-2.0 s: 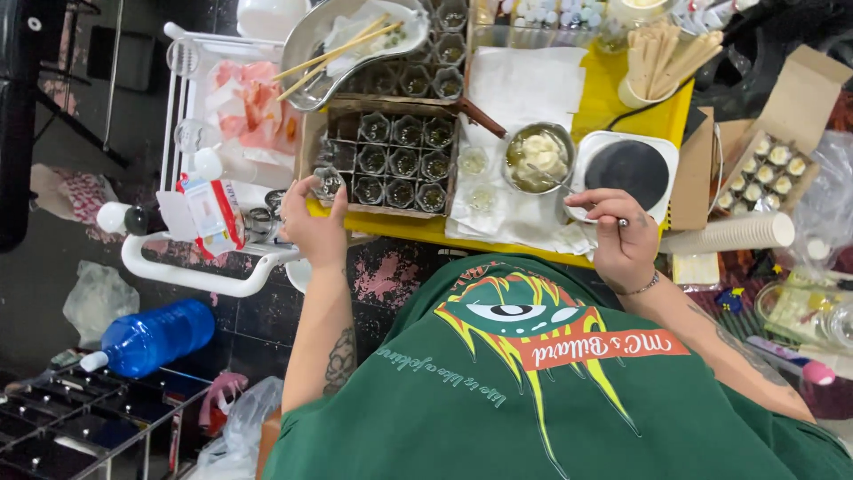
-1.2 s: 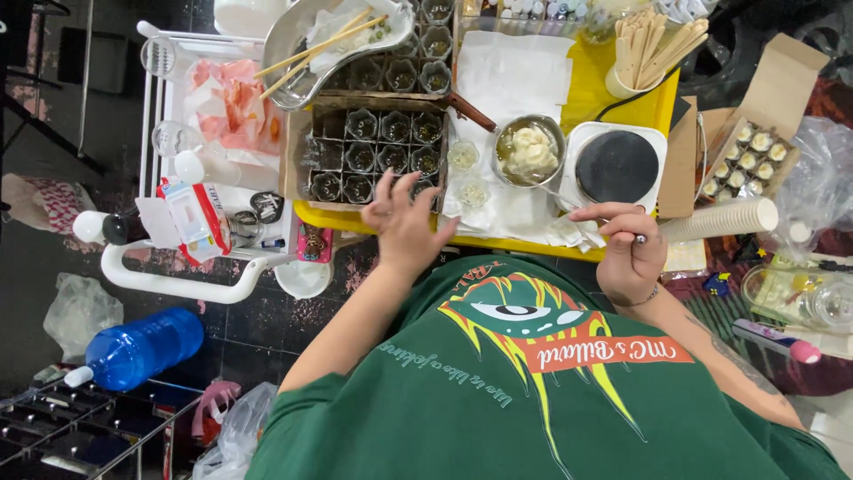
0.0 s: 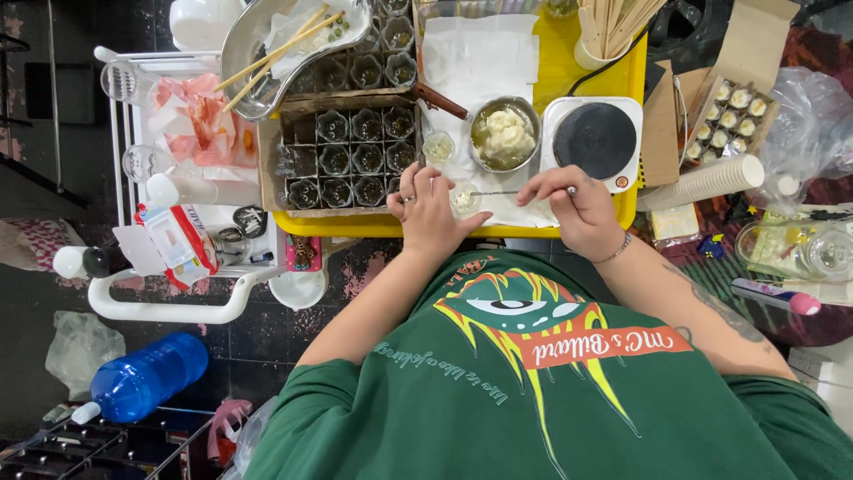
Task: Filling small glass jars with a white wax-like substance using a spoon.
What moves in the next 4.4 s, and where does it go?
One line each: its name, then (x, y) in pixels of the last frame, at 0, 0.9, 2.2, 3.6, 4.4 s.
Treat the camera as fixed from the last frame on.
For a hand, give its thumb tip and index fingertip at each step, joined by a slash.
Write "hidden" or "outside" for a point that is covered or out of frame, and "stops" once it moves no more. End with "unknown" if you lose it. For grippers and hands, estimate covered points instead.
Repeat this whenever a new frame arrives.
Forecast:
small hexagonal glass jar: (464, 200) (467, 203) (487, 203) (496, 208) (497, 207)
long thin metal spoon: (514, 193) (503, 191) (539, 189) (535, 215) (541, 211)
left hand: (487, 219)/(455, 186) (473, 219)/(462, 189) (481, 224)/(487, 193) stops
right hand: (551, 194)/(544, 195) (523, 185)/(515, 190) (579, 176)/(575, 189) (559, 226)/(559, 229) (565, 222)/(563, 224)

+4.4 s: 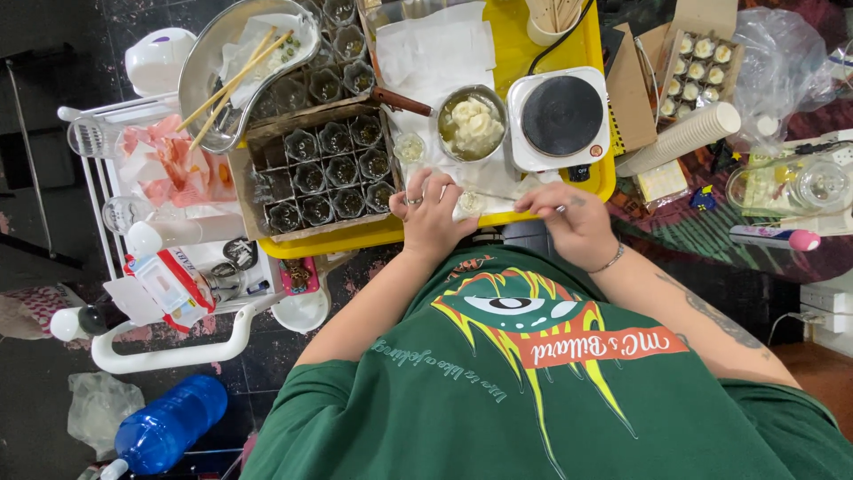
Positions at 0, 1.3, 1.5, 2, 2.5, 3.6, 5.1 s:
small hexagonal glass jar: (469, 204) (465, 203) (468, 201) (467, 201) (446, 167) hidden (263, 210)
long thin metal spoon: (512, 200) (510, 207) (512, 211) (545, 192) (522, 155) (530, 153) (517, 166)
left hand: (474, 221)/(461, 195) (473, 218)/(458, 193) (476, 212)/(460, 191) (479, 208)/(450, 187) (455, 183)/(436, 147) (448, 143)/(460, 122) (282, 214)/(247, 206)
right hand: (538, 207)/(536, 210) (534, 207)/(534, 212) (531, 215)/(533, 218) (603, 198)/(585, 196) (587, 156)/(567, 161) (569, 156)/(546, 161) (568, 165)/(552, 167)

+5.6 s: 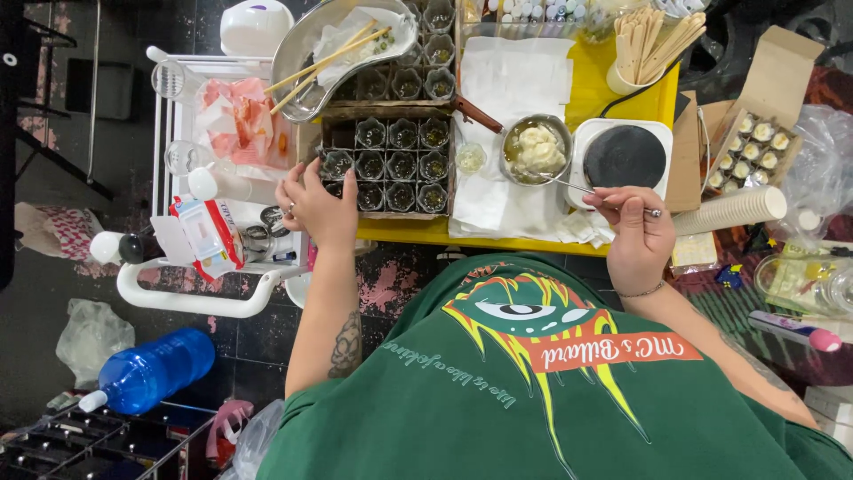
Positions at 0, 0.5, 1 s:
left hand: (354, 175)/(322, 165) (479, 180)/(456, 145) (471, 179)/(469, 148)
right hand: (634, 202)/(615, 200) (646, 213)/(623, 211) (647, 217)/(624, 214)

